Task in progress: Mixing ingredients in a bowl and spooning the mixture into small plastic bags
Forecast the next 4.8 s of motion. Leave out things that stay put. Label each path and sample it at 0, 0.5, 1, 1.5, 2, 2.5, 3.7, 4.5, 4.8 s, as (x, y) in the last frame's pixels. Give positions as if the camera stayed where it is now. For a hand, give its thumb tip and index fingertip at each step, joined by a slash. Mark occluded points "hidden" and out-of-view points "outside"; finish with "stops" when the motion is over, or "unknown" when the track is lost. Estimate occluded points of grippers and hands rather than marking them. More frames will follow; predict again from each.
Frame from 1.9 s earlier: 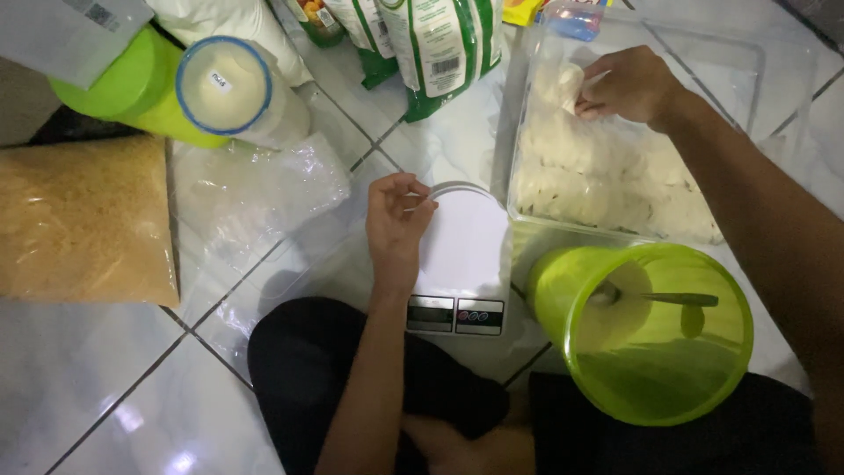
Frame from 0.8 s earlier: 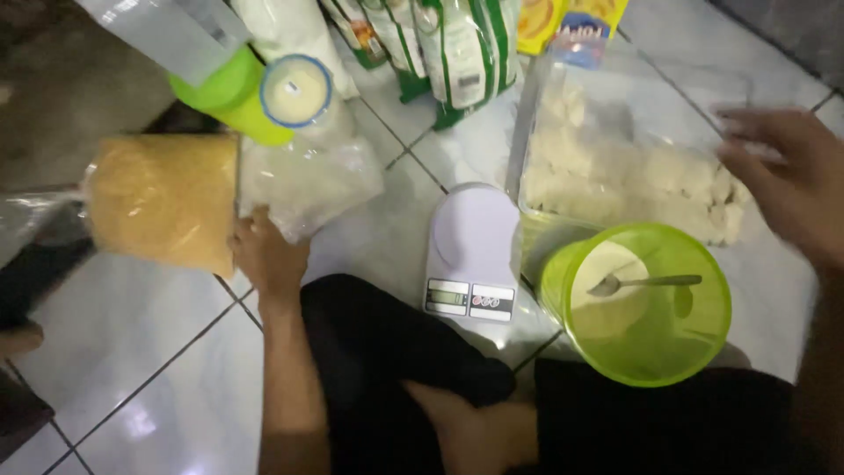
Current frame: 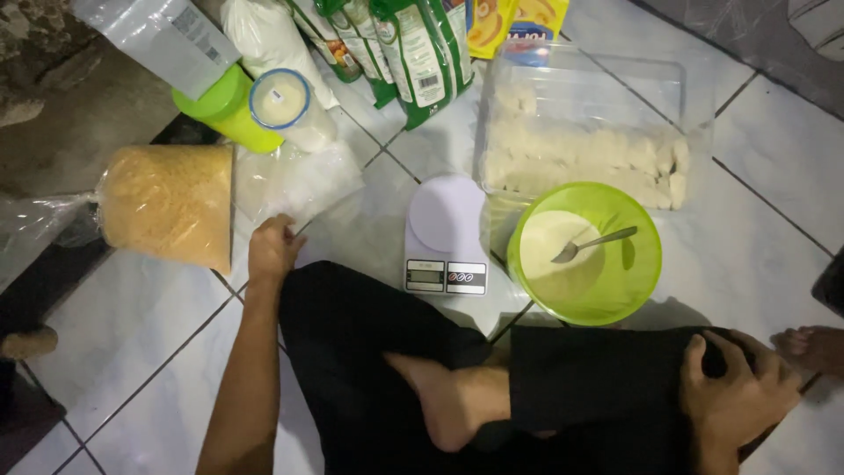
small clear plastic bag: hidden hidden (282, 204) (286, 195) (289, 184) (299, 175) (561, 275) (606, 255) (607, 255)
left hand: (304, 241)/(293, 228) (304, 225)/(264, 199) (283, 220)/(283, 220) (290, 205)/(283, 211) (286, 186)/(274, 174) (322, 188)/(311, 202) (565, 268)/(569, 249) (567, 244)/(578, 232) (573, 258)/(579, 234)
right hand: (708, 337)/(714, 336) (706, 337)/(709, 333) (710, 334)/(712, 333) (706, 334)/(707, 331) (706, 334)/(708, 331) (706, 334)/(709, 333) (593, 295)/(608, 262) (660, 250)/(679, 239) (645, 244)/(659, 224)

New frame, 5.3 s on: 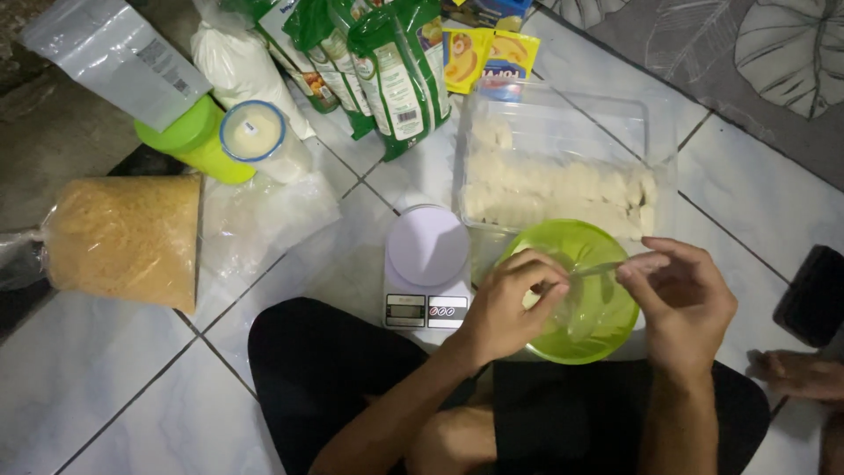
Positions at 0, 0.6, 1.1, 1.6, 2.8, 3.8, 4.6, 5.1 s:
metal spoon: (591, 270) (591, 270) (591, 270) (591, 270) (591, 270) (549, 284) (546, 284) (576, 291)
small clear plastic bag: (591, 293) (579, 299) (592, 303) (581, 303) (563, 297) (511, 269) (508, 263) (514, 271)
left hand: (564, 287)/(565, 285) (565, 304)/(576, 267) (569, 297)/(560, 295) (569, 299)/(564, 298) (544, 296)/(533, 275) (514, 278)/(501, 249) (505, 279)/(502, 240) (499, 287)/(504, 245)
right hand: (619, 267)/(645, 243) (594, 285)/(602, 263) (667, 316)/(673, 301) (621, 315)/(624, 306) (590, 310)/(595, 305) (583, 284)/(573, 286) (568, 289)/(566, 286) (616, 302)/(600, 294)

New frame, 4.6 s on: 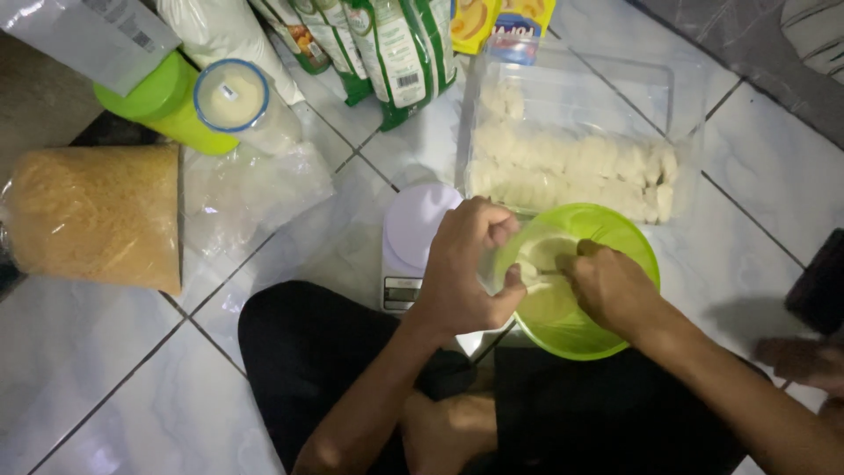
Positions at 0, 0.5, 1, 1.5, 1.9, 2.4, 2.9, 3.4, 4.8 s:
metal spoon: (551, 272) (584, 282) (686, 275) (636, 268) (649, 248) (583, 257) (549, 288) (551, 281) (602, 249)
small clear plastic bag: (517, 260) (522, 267) (567, 275) (590, 286) (568, 284) (523, 279) (519, 282) (508, 277) (564, 282)
left hand: (512, 276)/(511, 235) (506, 284)/(513, 240) (537, 303)/(552, 256) (595, 307)/(600, 263) (584, 301)/(587, 271) (536, 292)/(549, 267) (543, 301)/(553, 267) (511, 295)/(535, 257) (555, 306)/(570, 249)
right hand: (575, 278)/(572, 274) (627, 296)/(609, 286) (741, 290)/(723, 282) (707, 294)/(678, 269) (754, 264)/(712, 232) (626, 275)/(619, 265) (564, 282)/(568, 287) (586, 280)/(581, 283) (694, 248)/(657, 229)

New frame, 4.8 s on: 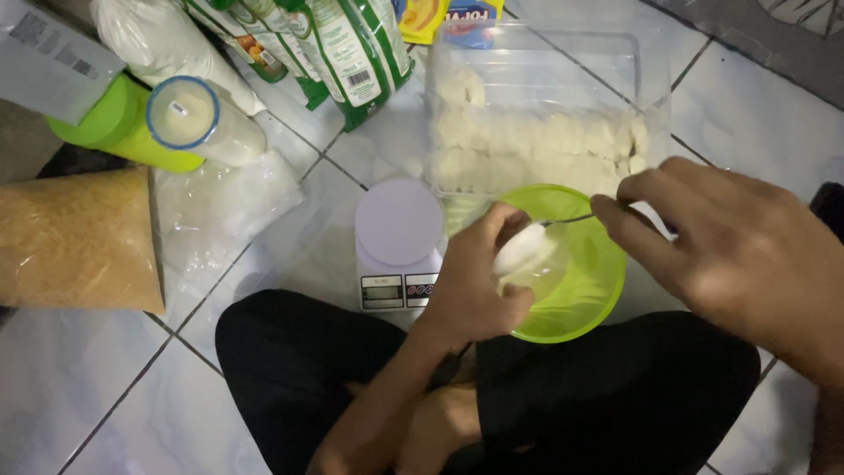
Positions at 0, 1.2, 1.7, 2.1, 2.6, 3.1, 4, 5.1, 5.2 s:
metal spoon: (554, 223) (580, 211) (570, 225) (545, 259) (532, 262) (533, 262) hidden hidden hidden
small clear plastic bag: (527, 261) (410, 220) (401, 218) (401, 218) (401, 218) (400, 218) (473, 256) (503, 252) (502, 250)
left hand: (517, 286)/(528, 226) (399, 207)/(390, 210) (356, 196)/(327, 178) (350, 196)/(331, 189) (357, 202)/(340, 194) (361, 200)/(348, 188) (478, 285)/(468, 236) (484, 276)/(483, 221) (482, 273)/(483, 220)
right hand: (647, 213)/(605, 197) (595, 225)/(598, 211) (601, 243)/(600, 233) (584, 259)/(576, 258) (555, 265)/(555, 252) (549, 281)/(555, 248) (480, 284)/(491, 278) (534, 257)/(542, 243) (533, 256)/(543, 243)

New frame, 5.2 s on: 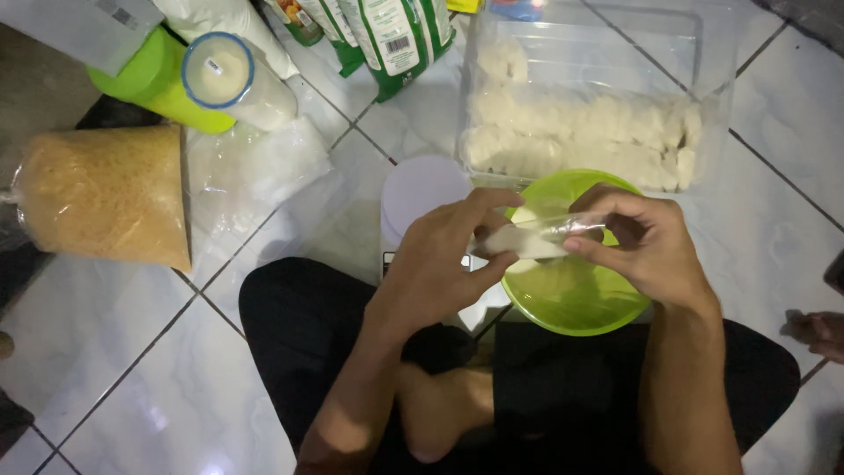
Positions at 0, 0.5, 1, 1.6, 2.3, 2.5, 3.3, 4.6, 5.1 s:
small clear plastic bag: (534, 237) (530, 236) (529, 233) (527, 231) (520, 244) (464, 204) (425, 206) stops
left hand: (512, 259)/(518, 204) (508, 255)/(517, 210) (507, 254)/(514, 212) (508, 252)/(510, 214) (522, 244)/(526, 225) (475, 204)/(480, 191) (387, 175)/(368, 146) (389, 197)/(378, 209) (400, 193)/(399, 194)
right hand: (565, 246)/(577, 233) (559, 241)/(566, 232) (554, 240)/(562, 233) (565, 240)/(569, 230) (537, 255)/(553, 175) (587, 238)/(605, 181) (595, 244)/(598, 212) (598, 250)/(592, 247) (597, 251)/(600, 256)

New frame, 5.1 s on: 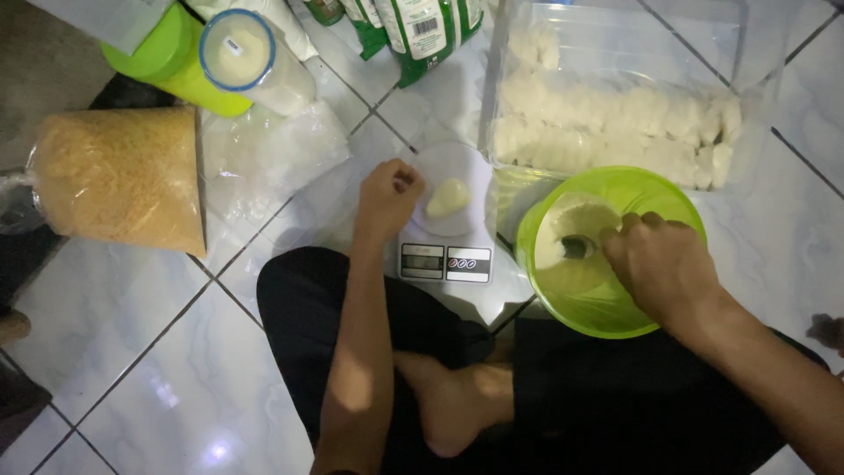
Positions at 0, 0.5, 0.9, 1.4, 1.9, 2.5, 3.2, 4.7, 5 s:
metal spoon: (589, 247) (624, 251) (710, 237) (775, 220) (761, 217) (739, 230) (748, 227) (748, 213) (752, 215)
small clear plastic bag: (447, 197) (471, 200) (557, 226) (586, 261) (589, 272) (592, 268) (586, 272) (600, 271) (607, 262)
left hand: (419, 181)/(418, 182) (445, 156)/(444, 164) (542, 215)/(539, 200) (593, 254)/(585, 245) (599, 253)/(595, 251) (601, 258)/(590, 256) (602, 255)/(589, 254) (607, 246)/(605, 253) (604, 237)/(620, 243)
right hand: (622, 246)/(624, 252) (678, 272)/(662, 255) (766, 249)/(747, 236) outside/(838, 247) (827, 273)/(830, 224) (823, 228)/(788, 210) outside/(828, 227) (798, 213)/(765, 208) (809, 214)/(780, 210)

